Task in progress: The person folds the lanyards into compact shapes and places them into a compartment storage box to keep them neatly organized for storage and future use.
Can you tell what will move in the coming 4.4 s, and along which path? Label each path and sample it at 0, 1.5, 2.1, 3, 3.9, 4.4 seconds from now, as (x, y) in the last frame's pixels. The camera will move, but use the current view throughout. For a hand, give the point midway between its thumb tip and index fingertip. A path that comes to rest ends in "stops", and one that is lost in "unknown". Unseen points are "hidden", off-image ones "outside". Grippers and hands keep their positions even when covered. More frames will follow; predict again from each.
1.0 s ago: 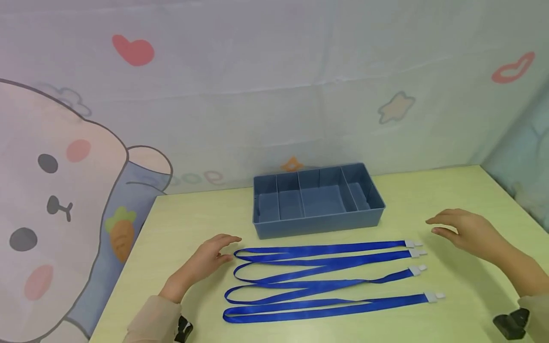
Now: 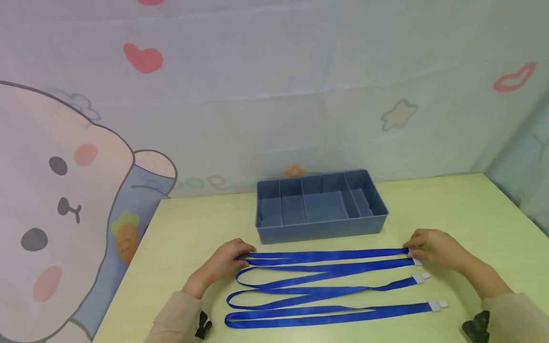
blue lanyard with white clip: (326, 255) (329, 248) (331, 249) (333, 236) (333, 237) (333, 244)
left hand: (252, 252) (244, 250) (240, 256) (234, 244) (244, 233) (258, 233)
right hand: (395, 247) (406, 237) (413, 235) (421, 222) (413, 213) (399, 215)

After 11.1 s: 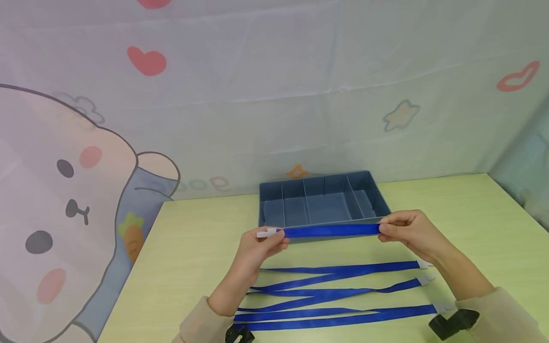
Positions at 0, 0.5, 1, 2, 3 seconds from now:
blue lanyard with white clip: (329, 231) (326, 235) (329, 235) (334, 242) (336, 242)
left hand: (282, 231) (283, 234) (285, 230) (298, 230) (319, 233)
right hand: (372, 223) (368, 229) (370, 228) (362, 227) (339, 230)

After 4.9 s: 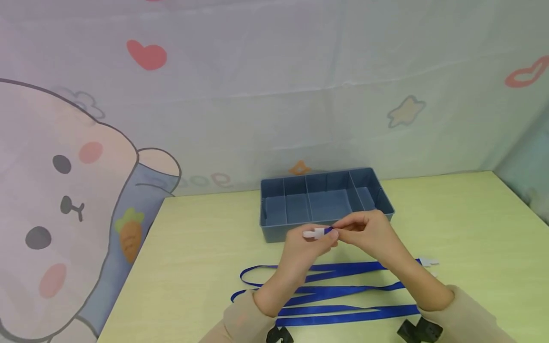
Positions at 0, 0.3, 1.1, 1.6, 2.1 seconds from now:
blue lanyard with white clip: (327, 232) (331, 237) (337, 238) stops
left hand: (330, 229) (327, 230) (322, 233) (322, 235) (321, 238)
right hand: (328, 228) (326, 233) (339, 238) (350, 240) (350, 231)

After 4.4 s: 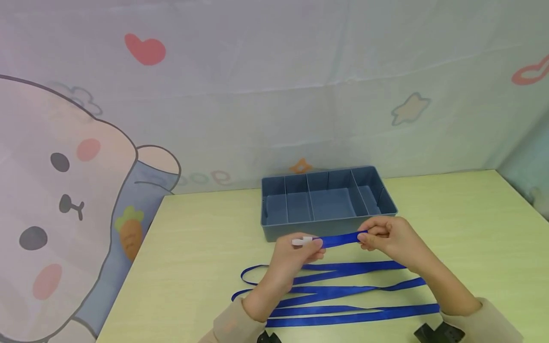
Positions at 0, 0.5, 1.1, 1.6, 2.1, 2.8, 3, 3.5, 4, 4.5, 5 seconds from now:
blue lanyard with white clip: (335, 240) (339, 241) (341, 242) (340, 241) (340, 240) (341, 241) (337, 239) (343, 241) (346, 246) (345, 250) (346, 252)
left hand: (316, 237) (324, 238) (330, 238) (336, 237) (335, 236) (338, 235) (340, 235) (336, 237) (337, 240) (341, 245) (342, 248)
right hand: (352, 233) (354, 234) (349, 236) (341, 235) (340, 232) (341, 233) (338, 234) (345, 238) (346, 243) (339, 243) (339, 251)

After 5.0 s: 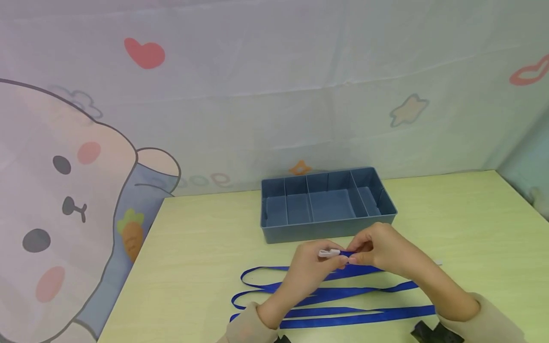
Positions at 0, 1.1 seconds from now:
blue lanyard with white clip: (345, 253) (351, 231)
left hand: (341, 249) (281, 211)
right hand: (338, 253) (348, 231)

